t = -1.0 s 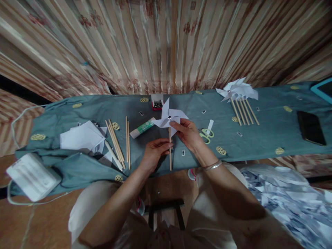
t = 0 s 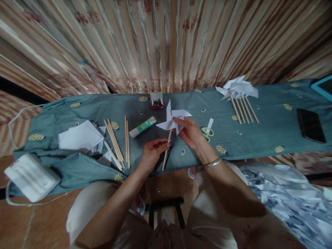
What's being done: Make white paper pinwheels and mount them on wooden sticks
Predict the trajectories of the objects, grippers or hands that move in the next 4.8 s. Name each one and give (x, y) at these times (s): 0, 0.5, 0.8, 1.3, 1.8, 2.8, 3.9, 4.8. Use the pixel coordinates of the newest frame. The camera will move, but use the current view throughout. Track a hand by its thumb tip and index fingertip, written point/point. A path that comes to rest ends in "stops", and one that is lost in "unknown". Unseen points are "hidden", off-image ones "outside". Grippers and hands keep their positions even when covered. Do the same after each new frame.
white paper pinwheel: (173, 118) (173, 119) (172, 119) (171, 121) (166, 128) (158, 131) (162, 133) (162, 133)
wooden stick: (167, 149) (162, 145) (159, 142) (155, 142) (152, 140) (152, 139) hidden hidden
left hand: (174, 144)/(170, 142) (168, 138)/(168, 139) (165, 138)/(166, 139) (157, 142)/(158, 148) (152, 135)/(155, 130) (160, 132)/(158, 130) (164, 134)/(163, 132) (165, 135)/(162, 133)
right hand: (172, 119)/(175, 118) (174, 120)/(175, 119) (173, 120)/(173, 121) (170, 122)/(171, 124) (166, 130)/(167, 127) (168, 137)/(167, 134) (168, 137)/(169, 138) (167, 137)/(167, 138)

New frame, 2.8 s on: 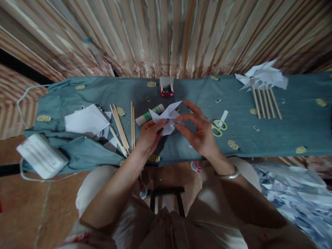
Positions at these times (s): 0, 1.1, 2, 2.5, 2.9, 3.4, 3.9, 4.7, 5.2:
white paper pinwheel: (167, 119) (171, 122) (170, 122) (169, 121) (173, 125) (174, 125) (181, 120) (189, 127) (192, 134)
wooden stick: (160, 127) hidden hidden hidden (165, 124) (166, 123) (169, 122) (175, 120) (181, 130)
left hand: (169, 120)/(167, 118) (173, 123)/(171, 121) (175, 125)/(171, 122) (173, 124)/(169, 121) (176, 128)/(172, 124) (177, 129)/(173, 124) (166, 115)/(171, 120) (177, 124)/(177, 124) (185, 135)/(184, 137)
right hand: (178, 126)/(177, 123) (177, 126)/(178, 127) (176, 126)/(176, 128) (180, 121)/(182, 122) (174, 125)/(174, 124) (173, 126)/(173, 125) (181, 122)/(181, 121) (194, 130)/(192, 129) (204, 135)/(198, 134)

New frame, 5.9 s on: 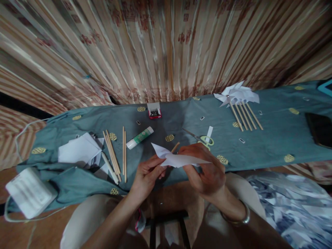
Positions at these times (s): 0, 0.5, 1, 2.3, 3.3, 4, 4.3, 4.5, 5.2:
white paper pinwheel: (175, 158) (175, 160) (174, 161) (174, 161) (174, 162) (174, 144) (169, 145) (166, 148) (157, 170)
wooden stick: (167, 157) hidden hidden hidden hidden hidden (154, 169) (150, 185) (153, 215)
left hand: (170, 164)/(173, 164) (171, 167)/(173, 163) (170, 168)/(170, 171) (170, 166)/(170, 171) (169, 167)/(169, 165) (167, 164)/(168, 158) (166, 163)/(165, 161) (164, 167)/(163, 163) (159, 193)/(159, 186)
right hand: (185, 160)/(179, 160) (186, 160)/(178, 159) (183, 160)/(176, 160) (183, 160)/(175, 160) (184, 162)/(177, 160) (174, 146)/(172, 143) (169, 145)/(169, 145) (165, 150)/(167, 148) (159, 171)/(161, 170)

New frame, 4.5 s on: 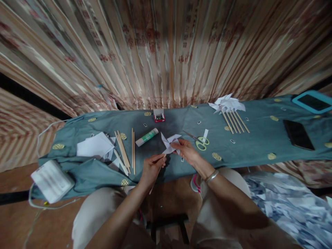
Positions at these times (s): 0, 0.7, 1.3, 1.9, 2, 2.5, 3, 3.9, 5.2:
white paper pinwheel: (170, 144) (162, 163) (162, 165) (162, 164) (162, 165) (162, 165) (162, 166) (175, 134) (171, 130)
wooden stick: (157, 174) (159, 200) (160, 201) (162, 200) (162, 200) (162, 200) (162, 204) (171, 162) (168, 154)
left hand: (169, 158)/(167, 156) (164, 181)/(163, 177) (164, 182)/(165, 181) (164, 181)/(166, 180) (164, 182)/(165, 180) (164, 181)/(166, 181) (164, 183)/(165, 180) (177, 149)/(175, 147) (173, 144)/(170, 142)
right hand: (170, 145)/(171, 145) (163, 165)/(165, 164) (165, 165)/(166, 166) (164, 168)/(165, 165) (164, 168)/(164, 165) (163, 168)/(165, 165) (161, 169)/(165, 167) (174, 135)/(176, 135) (175, 130)/(176, 135)

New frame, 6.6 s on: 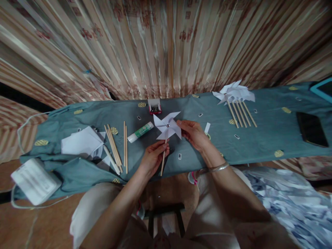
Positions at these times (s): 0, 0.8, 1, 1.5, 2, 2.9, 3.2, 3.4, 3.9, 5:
right hand: (176, 122)/(175, 127) (170, 126)/(171, 131) (170, 126)/(171, 131) (175, 121)/(173, 123) (173, 126)/(174, 124) (168, 131)/(170, 127) (171, 129)/(171, 127) (175, 124)/(175, 126) (171, 126)/(172, 127) (166, 129)/(169, 130)

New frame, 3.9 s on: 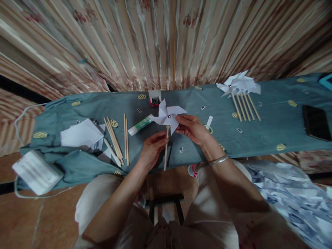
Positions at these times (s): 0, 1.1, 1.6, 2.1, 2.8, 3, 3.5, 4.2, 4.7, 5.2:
white paper pinwheel: (169, 116) (167, 116) (167, 115) (170, 117) (166, 116) (166, 115) (165, 115) (157, 108) (171, 103) (229, 84)
wooden stick: (166, 147) (167, 147) (166, 147) (168, 150) (166, 147) (166, 147) (166, 147) (163, 143) (177, 137) (233, 109)
left hand: (171, 140)/(167, 133) (171, 141)/(166, 133) (170, 140)/(165, 133) (172, 142)/(168, 135) (170, 140)/(165, 133) (169, 140)/(164, 133) (169, 139)/(164, 133) (164, 134)/(160, 128) (163, 133)/(159, 126) (166, 141)/(163, 134)
right hand: (173, 118)/(174, 119) (168, 121)/(170, 122) (169, 119)/(171, 121) (177, 112)/(182, 116) (174, 117)/(176, 119) (172, 118)/(175, 120) (169, 121)/(171, 123) (163, 135)/(165, 138) (174, 141)/(178, 145) (229, 113)/(231, 117)

